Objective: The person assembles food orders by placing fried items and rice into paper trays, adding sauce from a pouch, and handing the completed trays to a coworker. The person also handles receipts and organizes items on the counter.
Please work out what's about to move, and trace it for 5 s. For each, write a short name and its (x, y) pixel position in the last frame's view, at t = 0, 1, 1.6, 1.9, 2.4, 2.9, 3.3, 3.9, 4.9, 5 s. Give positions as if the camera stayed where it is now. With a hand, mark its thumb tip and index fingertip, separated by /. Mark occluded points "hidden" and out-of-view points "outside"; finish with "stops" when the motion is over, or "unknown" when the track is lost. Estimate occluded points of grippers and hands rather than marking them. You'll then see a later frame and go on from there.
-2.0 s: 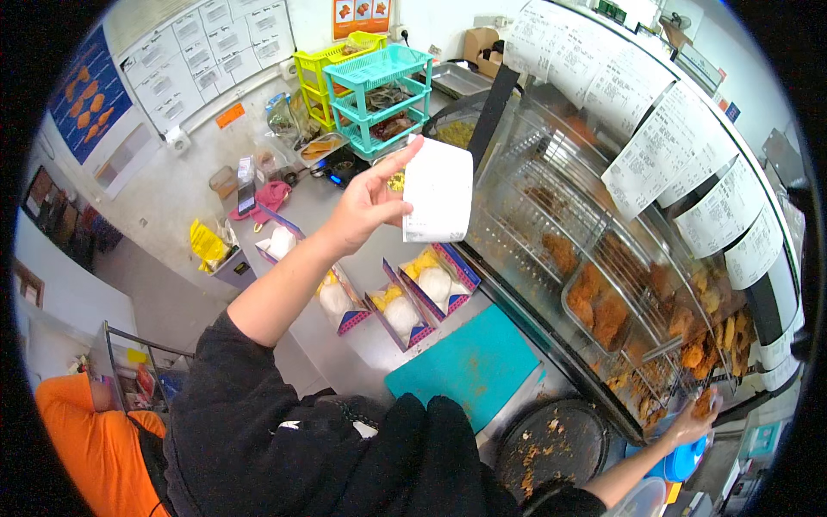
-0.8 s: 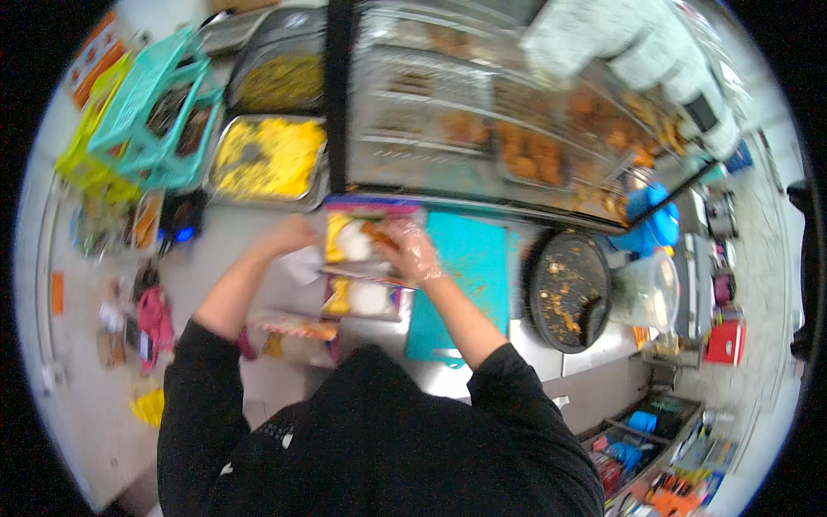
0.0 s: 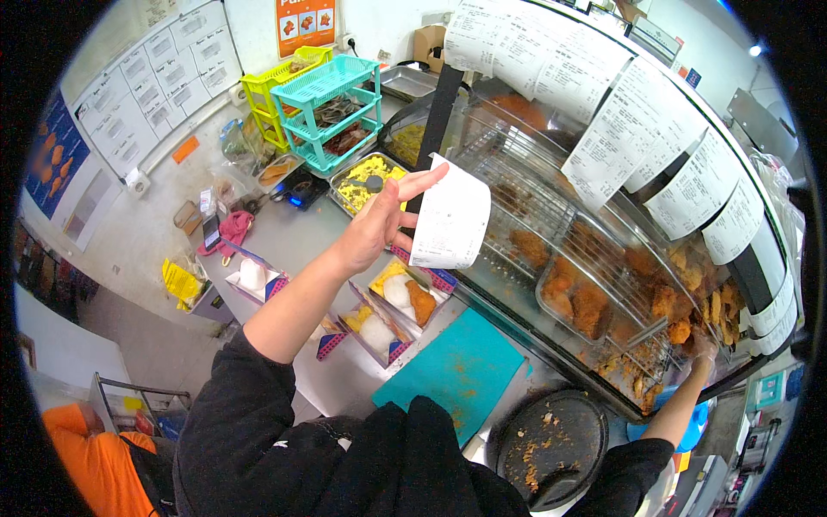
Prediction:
white paper order receipt: (451, 217) (398, 307) (413, 284) (411, 280) (408, 274) (325, 237) (266, 294) (284, 322) (318, 347) (319, 345)
paper tray with rice and egg: (372, 331) (391, 328) (380, 319) (380, 319) (377, 318) (384, 317) stops
paper tray with rice and egg: (326, 336) (326, 336) (326, 336) (326, 336) (326, 336) (326, 336) (326, 336) (326, 336) (347, 337) (346, 335)
piece of fried chicken: hidden (373, 342) (396, 330) (388, 333) (394, 332) (401, 331) stops
piece of fried chicken: hidden hidden hidden hidden hidden hidden hidden (426, 395) (352, 334) (353, 334)
left hand: (387, 171)/(443, 170) (370, 313)/(410, 304) (386, 288)/(418, 276) (384, 285)/(418, 272) (381, 277)/(417, 269) (316, 256)/(333, 216) (265, 303)/(274, 267) (291, 306)/(289, 292) (318, 323)/(314, 324) (318, 324)/(314, 325)
right hand: (689, 334)/(701, 331) (363, 342)/(381, 334) (399, 319)/(414, 320) (386, 327)/(403, 325) (387, 328)/(412, 313) (674, 343)/(687, 351) (715, 322)/(717, 324) (429, 397)/(432, 370) (341, 341)/(361, 332) (346, 341)/(367, 332)

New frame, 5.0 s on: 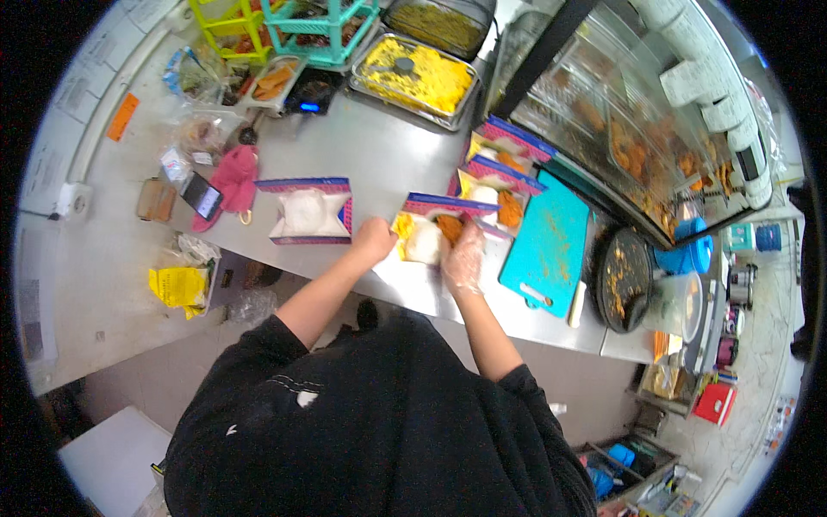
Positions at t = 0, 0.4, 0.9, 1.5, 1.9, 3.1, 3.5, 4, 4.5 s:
white paper order receipt: (385, 260) (345, 283) (306, 140) (332, 173) stops
clear pouches of red sauce: hidden hidden hidden (373, 46) (187, 91) (207, 198) (254, 122) (371, 88) (381, 54)
scissors with cream handles: (246, 215) (246, 215) (246, 215) (246, 215) (246, 215) (309, 161) (313, 57) (397, 67) (375, 81)
pink cloth: (234, 178) (234, 178) (234, 178) (234, 178) (234, 178) (233, 174) (237, 159) stops
left hand: (394, 235)/(385, 239) (362, 255)/(360, 244) (280, 149)/(296, 119) (320, 60)/(315, 24) (189, 94)/(183, 70) (224, 176)/(217, 180) (254, 102)/(272, 114) (358, 96)/(380, 82) (364, 58)/(396, 50)
right hand: (445, 239)/(468, 221) (470, 207)/(472, 201) (362, 28)/(365, 31) (388, 37)/(387, 39) (269, 143)/(275, 148) (333, 144)/(334, 136) (369, 85)/(360, 66) (410, 102)/(418, 92) (374, 117)/(377, 105)

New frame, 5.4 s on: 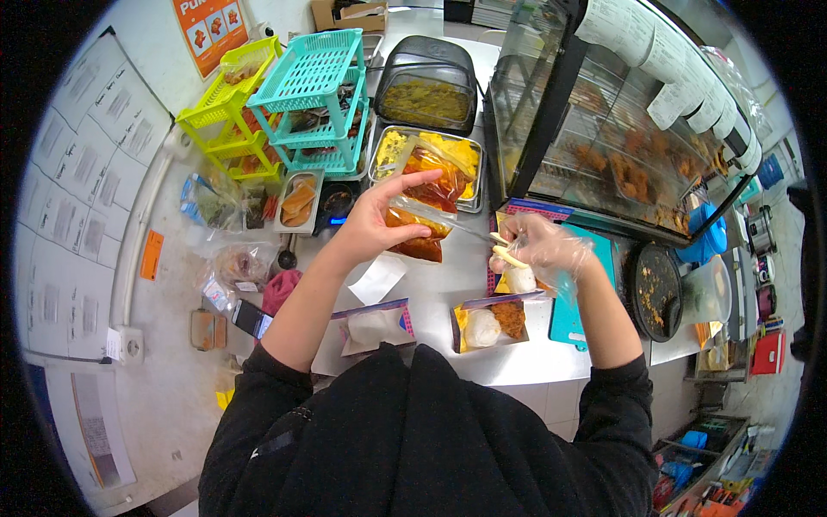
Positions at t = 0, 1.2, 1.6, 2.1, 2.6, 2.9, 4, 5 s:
clear pouches of red sauce: (424, 200) (551, 262) hidden hidden hidden hidden hidden hidden
clear pouch of red sauce: hidden hidden hidden hidden hidden hidden (378, 192) (365, 176)
scissors with cream handles: (481, 238) (628, 311) (603, 289) (566, 291) (490, 247) (436, 225) (418, 188) (413, 216)
left hand: (433, 240)/(442, 178) (552, 262)/(572, 241) (397, 182)/(386, 177) (329, 158)/(326, 143) (337, 168)/(338, 167) (329, 169)/(323, 163) (375, 191)/(367, 183) (363, 198)/(371, 155)
right hand: (495, 272)/(511, 253) (623, 335)/(611, 315) (603, 302)/(587, 302) (562, 312)/(550, 310) (478, 272)/(490, 268) (429, 249)/(442, 255) (395, 203)/(409, 196) (416, 251)/(446, 237)

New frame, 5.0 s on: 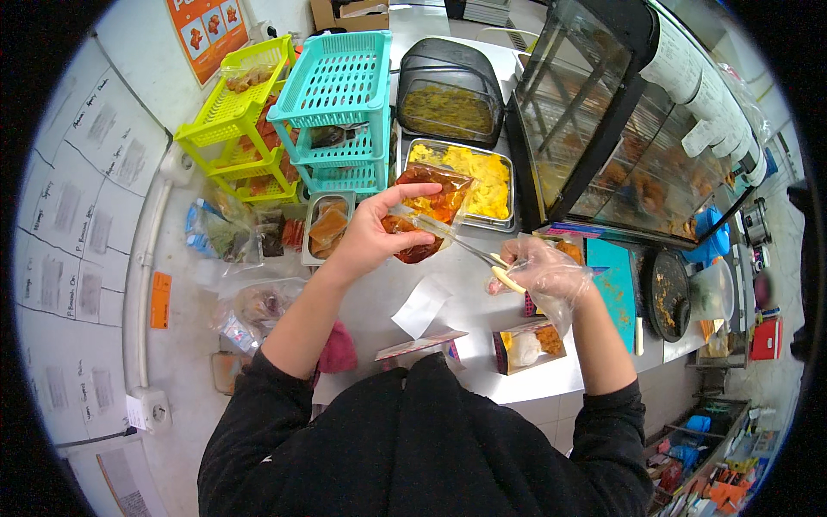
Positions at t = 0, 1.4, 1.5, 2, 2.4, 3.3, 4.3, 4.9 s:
white paper order receipt: (421, 305) (421, 305) (421, 305) (421, 305) (421, 305) (441, 285) (552, 376) (570, 386)
clear pouch of red sauce: (425, 211) (383, 218) (438, 243) (517, 342) (517, 342) (517, 342) hidden hidden
scissors with cream handles: (476, 253) (469, 271) stops
left hand: (435, 242)/(437, 190) (385, 215)/(381, 169) (432, 236)/(433, 186) (320, 324)/(317, 307) (314, 317)/(308, 313) (443, 301)/(437, 283) (551, 336)/(536, 284) (550, 411)/(565, 356)
right hand: (488, 295)/(510, 275) (469, 258)/(475, 239) (468, 262)/(464, 238) (553, 345)/(559, 337) (562, 362)/(567, 358) (558, 326)/(560, 330) (555, 378)/(546, 361) (560, 316)/(560, 318)

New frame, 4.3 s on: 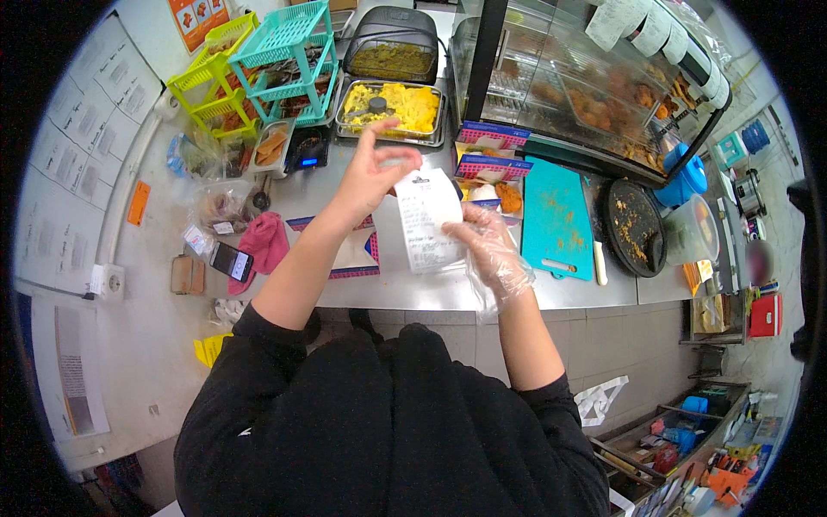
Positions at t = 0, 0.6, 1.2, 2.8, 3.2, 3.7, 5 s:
white paper order receipt: (430, 217) (422, 193) (443, 201) outside (480, 484) hidden hidden
paper tray with rice and egg: (490, 142) (490, 142) (490, 142) (490, 142) (490, 142) (490, 142) (495, 238)
paper tray with rice and egg: (492, 191) (492, 191) (492, 191) (492, 191) (492, 191) (492, 191) (454, 373)
paper tray with rice and egg: hidden (464, 242) (467, 257) outside outside hidden outside
piece of fried chicken: (509, 198) (509, 198) (509, 198) (509, 198) (509, 198) (509, 198) (467, 387)
piece of fried chicken: hidden (477, 241) (473, 260) outside hidden hidden hidden
left hand: (421, 173)/(405, 130) (418, 242)/(424, 177) (425, 249)/(447, 173) outside (466, 480)/(499, 482) (432, 150)/(418, 150) (475, 213)/(477, 205)
right hand: (443, 230)/(437, 217) (493, 222)/(498, 229) (483, 247)/(487, 251) outside outside (506, 333)/(509, 330) (471, 399)/(470, 389)

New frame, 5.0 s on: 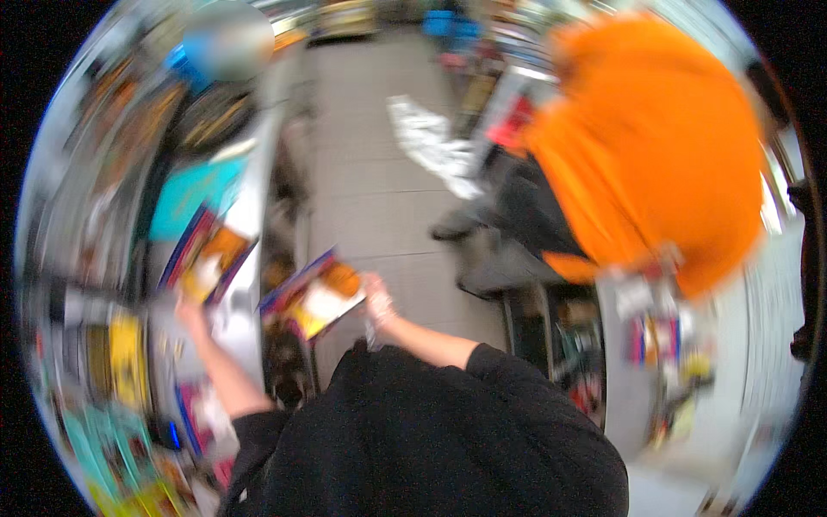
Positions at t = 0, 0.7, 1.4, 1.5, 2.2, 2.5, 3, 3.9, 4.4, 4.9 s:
white paper order receipt: hidden hidden (637, 339) (627, 325) (606, 319) (616, 327) hidden hidden hidden hidden
paper tray with rice and egg: (209, 257) (481, 307) (633, 390) (630, 400) (610, 385) (617, 372) (628, 375) hidden hidden hidden
paper tray with rice and egg: (317, 297) (624, 346) (673, 355) (673, 355) (673, 355) (673, 355) (673, 355) hidden hidden hidden
piece of fried chicken: (227, 244) (501, 323) (627, 406) (625, 414) (605, 399) (614, 386) hidden hidden hidden hidden
piece of fried chicken: (341, 279) (621, 362) (655, 366) (660, 366) (660, 366) (660, 366) hidden hidden hidden hidden
left hand: (187, 279)/(185, 275) (467, 274)/(466, 281) (634, 344)/(645, 327) (621, 331)/(643, 310) (602, 322)/(621, 310) (608, 336)/(619, 332) (594, 366)/(596, 368) (236, 201)/(242, 175) (113, 92)/(106, 85) unknown
right hand: (362, 271)/(358, 271) (620, 372)/(615, 366) (625, 416)/(626, 404) (622, 422)/(623, 410) (605, 408)/(602, 398) (618, 394)/(615, 390) (583, 385)/(593, 384) (327, 135)/(325, 124) (276, 43)/(274, 37) (285, 9)/(283, 6)

